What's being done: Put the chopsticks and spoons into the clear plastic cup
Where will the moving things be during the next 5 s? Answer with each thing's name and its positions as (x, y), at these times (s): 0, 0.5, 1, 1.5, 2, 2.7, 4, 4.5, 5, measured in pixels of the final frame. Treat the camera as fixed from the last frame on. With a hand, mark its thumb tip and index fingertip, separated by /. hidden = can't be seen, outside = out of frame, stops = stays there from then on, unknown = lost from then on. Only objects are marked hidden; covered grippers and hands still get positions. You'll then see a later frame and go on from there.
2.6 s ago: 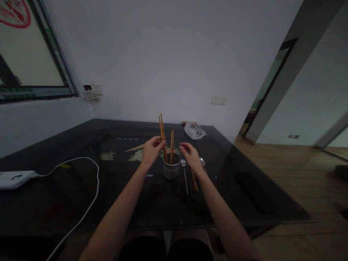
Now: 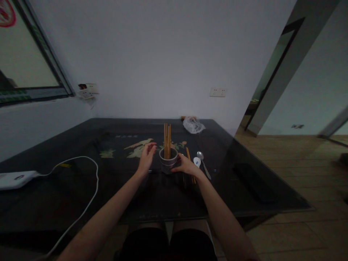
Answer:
pair of wooden chopsticks: (190, 164) (190, 164) (190, 164) (190, 166) (189, 163) (188, 161) (190, 150) (188, 150) (199, 135)
left hand: (155, 146)/(155, 144) (155, 154)/(157, 153) (155, 152)/(157, 154) (177, 188)/(179, 189) (194, 196)/(200, 182) (192, 194)/(198, 184) (164, 164)/(152, 145) (170, 170)/(166, 155) (170, 170)/(167, 156)
right hand: (172, 172)/(173, 157) (188, 155)/(187, 152) (190, 158)/(193, 158) (188, 159)/(192, 158) (187, 158)/(191, 154) (186, 154)/(190, 153) (189, 147)/(188, 146) (188, 147)/(188, 145) (201, 132)/(201, 134)

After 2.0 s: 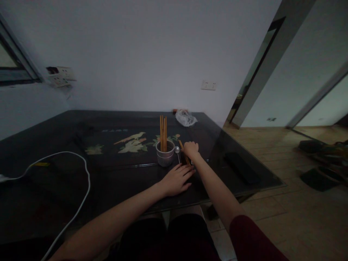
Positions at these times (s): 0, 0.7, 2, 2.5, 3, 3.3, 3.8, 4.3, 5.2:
pair of wooden chopsticks: (185, 155) (185, 153) (189, 142) (187, 142) (200, 126) (178, 120) (171, 134) (169, 134) (168, 134)
left hand: (191, 185)/(197, 172) (190, 184)/(195, 174) (162, 157)/(148, 139) (167, 163)/(162, 148) stops
right hand: (182, 150)/(186, 147) (181, 147)/(185, 145) (186, 139)/(186, 138) (185, 139)/(185, 138) (200, 124)/(199, 126) (177, 119)/(176, 121) (169, 132)/(171, 134) stops

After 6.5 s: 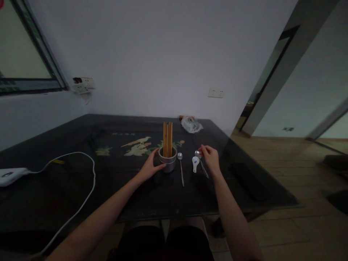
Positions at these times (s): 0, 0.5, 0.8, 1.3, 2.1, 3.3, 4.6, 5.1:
long thin metal spoon: (181, 169) (181, 169) (181, 169) (182, 168) (184, 171) (176, 167) (162, 144) (163, 146)
left hand: (165, 164)/(160, 149) (156, 164)/(160, 162) (178, 177)/(183, 175) (184, 170)/(182, 165) (185, 171)/(184, 171) (179, 168)/(174, 170) (163, 143)/(160, 143) (163, 144)/(161, 145)
right hand: (201, 145)/(199, 151) (198, 148)/(196, 154) (198, 149)/(196, 154) (196, 151)/(195, 155) (192, 154)/(191, 157) (194, 151)/(192, 155) (181, 164)/(180, 158) (181, 164)/(180, 158)

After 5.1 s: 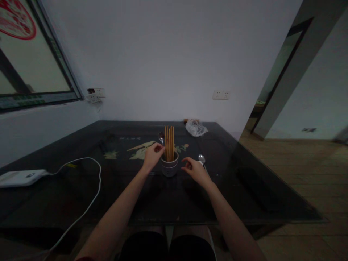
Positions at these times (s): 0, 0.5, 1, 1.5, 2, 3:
left hand: (164, 148)/(163, 150) (164, 150)/(163, 152) (164, 149)/(163, 151) (163, 147)/(160, 151) (166, 151)/(164, 155) (158, 145)/(157, 154)

